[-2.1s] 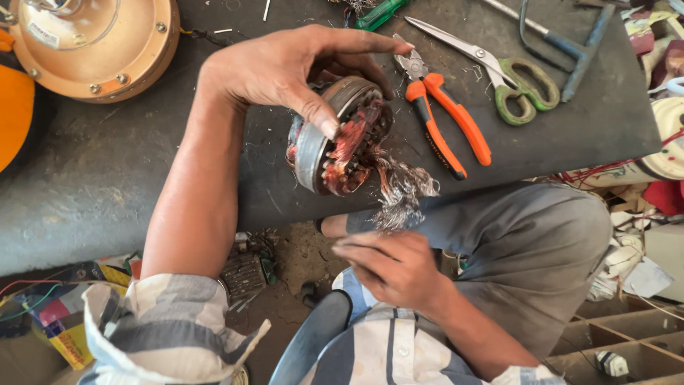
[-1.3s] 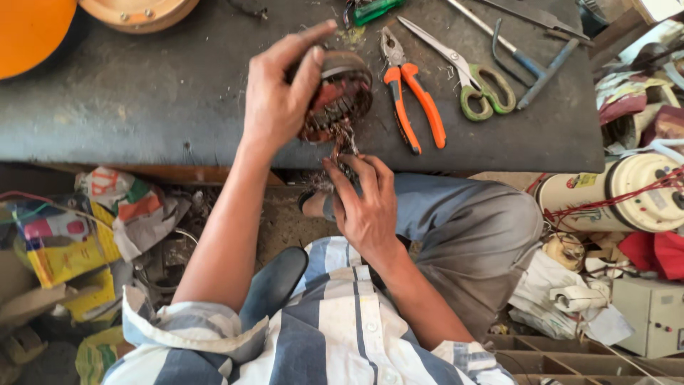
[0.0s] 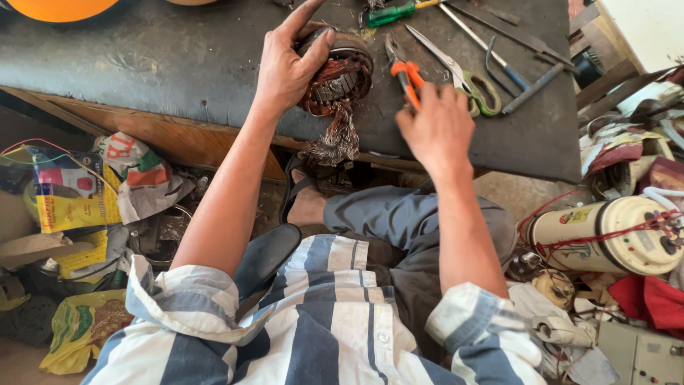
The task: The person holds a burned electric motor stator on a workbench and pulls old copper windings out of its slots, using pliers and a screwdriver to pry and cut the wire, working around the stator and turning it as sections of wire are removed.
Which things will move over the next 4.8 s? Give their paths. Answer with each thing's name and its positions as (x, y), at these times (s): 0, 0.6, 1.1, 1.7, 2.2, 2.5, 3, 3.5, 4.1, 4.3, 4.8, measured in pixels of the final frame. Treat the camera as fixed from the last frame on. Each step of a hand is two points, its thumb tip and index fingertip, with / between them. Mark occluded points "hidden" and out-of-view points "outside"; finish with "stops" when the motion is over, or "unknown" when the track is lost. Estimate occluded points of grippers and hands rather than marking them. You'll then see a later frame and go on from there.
round motor stator with burned copper windings: (336, 71) (334, 61) (332, 59) (330, 61) (332, 63) (329, 61) (326, 61) stops
orange-handled pliers: (406, 75) (353, 160) (337, 143) (341, 145) (344, 149) (356, 158) (415, 120) (357, 166) (336, 148) (337, 155) (356, 165)
left hand: (330, 34)/outside (330, 35)/outside (329, 42)/outside (340, 59)/outside (334, 33)/outside (331, 39)/outside (329, 41)/outside (325, 50)/(313, 0) (327, 52)/(316, 0) (328, 50)/outside (325, 42)/outside
right hand: (403, 112)/(421, 97) (380, 197)/(362, 182) (356, 171)/(343, 160) (352, 173)/(347, 158) (355, 183)/(356, 164) (366, 199)/(362, 191) (427, 150)/(401, 122) (386, 199)/(355, 182) (348, 180)/(339, 167) (340, 194)/(333, 177) (364, 209)/(352, 193)

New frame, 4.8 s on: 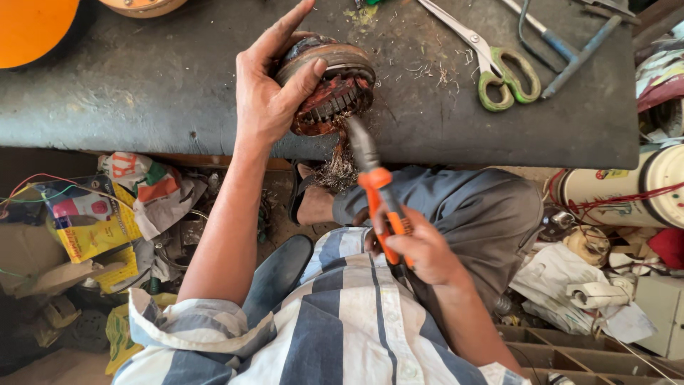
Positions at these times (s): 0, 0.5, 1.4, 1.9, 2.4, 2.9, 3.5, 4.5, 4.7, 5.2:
round motor stator with burned copper windings: (328, 86) (337, 82) (335, 83) (338, 82) (338, 83) (341, 87) (345, 86) (338, 90) (348, 92) (319, 78)
orange-handled pliers: (377, 184) (408, 171) (402, 183) (349, 158) (349, 154) (360, 162) (359, 159) (354, 163) (363, 162) (352, 170)
left hand: (328, 66)/(306, 8) (340, 53)/outside (338, 53)/(316, 21) (344, 56)/(320, 29) (345, 56)/(323, 30) (360, 72)/(334, 25) (365, 65)/(340, 29) (357, 78)/(336, 38) (366, 89)/(345, 45) (315, 35)/(299, 21)
right hand: (393, 242)/(377, 224) (419, 224)/(392, 187) (427, 241)/(397, 208) (384, 191)/(357, 183) (379, 191)/(352, 178) (372, 212)/(357, 194) (377, 213)/(372, 192) (378, 198)/(363, 189) (384, 208)/(368, 188) (368, 219)/(368, 182)

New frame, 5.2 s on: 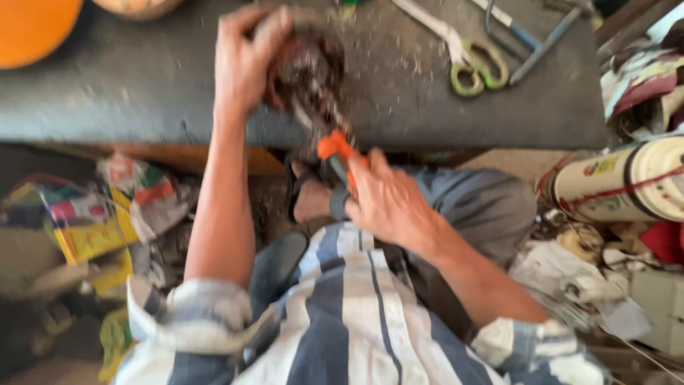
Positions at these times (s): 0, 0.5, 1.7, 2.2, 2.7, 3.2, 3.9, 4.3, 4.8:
round motor stator with burned copper windings: (303, 62) (311, 68) (333, 66) (344, 63) (351, 60) (353, 60) (339, 65) (335, 61) (325, 64)
orange-handled pliers: (337, 150) (408, 147) (384, 135) (378, 120) (383, 108) (381, 98) (378, 128) (362, 153) (364, 141)
left hand: (297, 19)/(284, 10) (315, 41)/(302, 17) (359, 54)/(331, 18) (375, 59)/(345, 31) (385, 59)/(348, 28) (383, 57)/(347, 27) (366, 52)/(333, 15) (359, 51)/(330, 15) (345, 43)/(319, 13)
right hand: (353, 196)/(353, 162) (422, 196)/(401, 178) (414, 178)/(406, 148) (413, 152)/(419, 146) (420, 130)/(433, 121) (408, 121)/(424, 111) (416, 157)/(403, 143) (378, 195)/(366, 190) (385, 185)/(384, 165)

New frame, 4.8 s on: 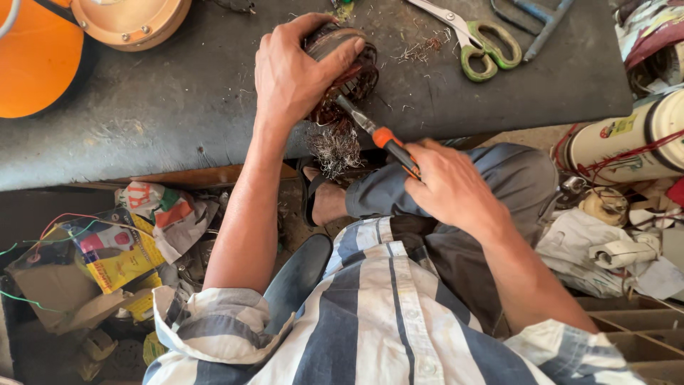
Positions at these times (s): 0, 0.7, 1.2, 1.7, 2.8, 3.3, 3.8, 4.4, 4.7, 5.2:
round motor stator with burned copper windings: (340, 68) (334, 73) (321, 74) (318, 73) (345, 74) (326, 74) (346, 73) (344, 76) (350, 76) (344, 74)
orange-handled pliers: (385, 139) (376, 140) (372, 152) (377, 163) (380, 129) (371, 129) (368, 143) (373, 138) (378, 136) (385, 133)
left hand: (359, 45)/(327, 17) (351, 57)/(325, 24) (306, 51)/(284, 13) (314, 58)/(283, 2) (360, 59)/outside (335, 52)/outside (361, 60)/outside (355, 56)/outside (371, 64)/outside (357, 56)/outside
right hand: (412, 181)/(408, 161) (405, 179)/(394, 166) (385, 188)/(377, 181) (392, 205)/(380, 197) (410, 160)/(408, 144) (390, 168)/(381, 163) (375, 183)/(368, 175) (385, 176)/(364, 154) (397, 177)/(369, 146) (410, 176)/(405, 148)

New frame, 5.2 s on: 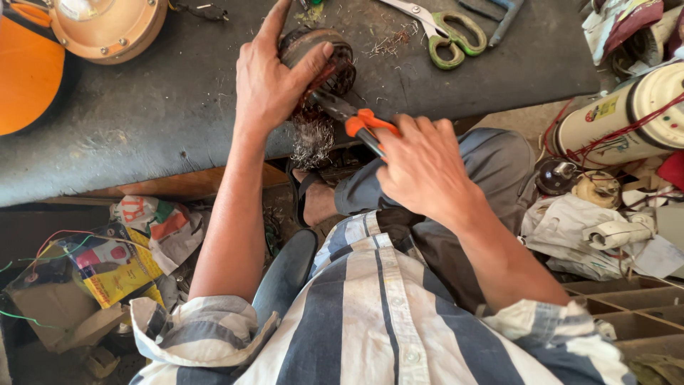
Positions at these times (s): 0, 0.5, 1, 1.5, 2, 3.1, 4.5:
round motor stator with burned copper windings: (317, 68) (320, 67) (325, 70) (333, 71) (337, 70) (316, 78) (299, 74)
orange-handled pliers: (362, 123) (355, 116) (355, 114) (362, 125) (362, 130) (368, 154) (332, 158)
left hand: (327, 49)/outside (334, 53)/outside (341, 62)/outside (352, 65)/(318, 14) (355, 67)/outside (324, 89)/(293, 6) (296, 67)/(271, 1)
right hand: (390, 163)/(383, 137) (373, 144)/(382, 133) (391, 143)/(390, 138) (382, 157)/(378, 158) (378, 165)/(366, 162) (421, 183)/(358, 174) (352, 191)/(326, 175)

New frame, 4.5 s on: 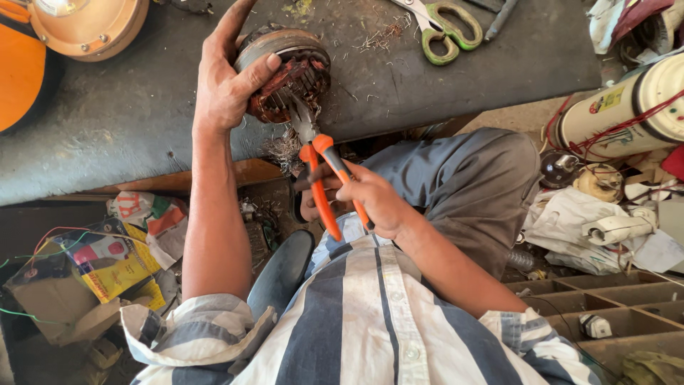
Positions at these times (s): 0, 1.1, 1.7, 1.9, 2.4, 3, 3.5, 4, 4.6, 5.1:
round motor stator with burned copper windings: (284, 73) (284, 82) (290, 87) (288, 91) (286, 72) (292, 62) (287, 62) (270, 65) (286, 61) (298, 57)
orange-handled pliers: (321, 159) (317, 145) (326, 141) (324, 142) (337, 147) (370, 159) (436, 185) (454, 186) (455, 131) (401, 39)
left hand: (279, 67)/outside (286, 79)/(275, 15) (301, 83)/(282, 37) (299, 83)/(279, 38) (285, 41)/(262, 10) (290, 32)/outside (282, 36)/outside (267, 71)/outside (290, 81)/outside (298, 93)/outside
right hand: (341, 194)/(315, 177) (333, 176)/(315, 161) (339, 172)/(341, 164) (343, 173)/(348, 163) (365, 163)/(347, 158) (414, 193)/(402, 185) (488, 215)/(470, 212) (490, 230)/(475, 222) (461, 187)/(456, 151) (293, 132)/(302, 59)

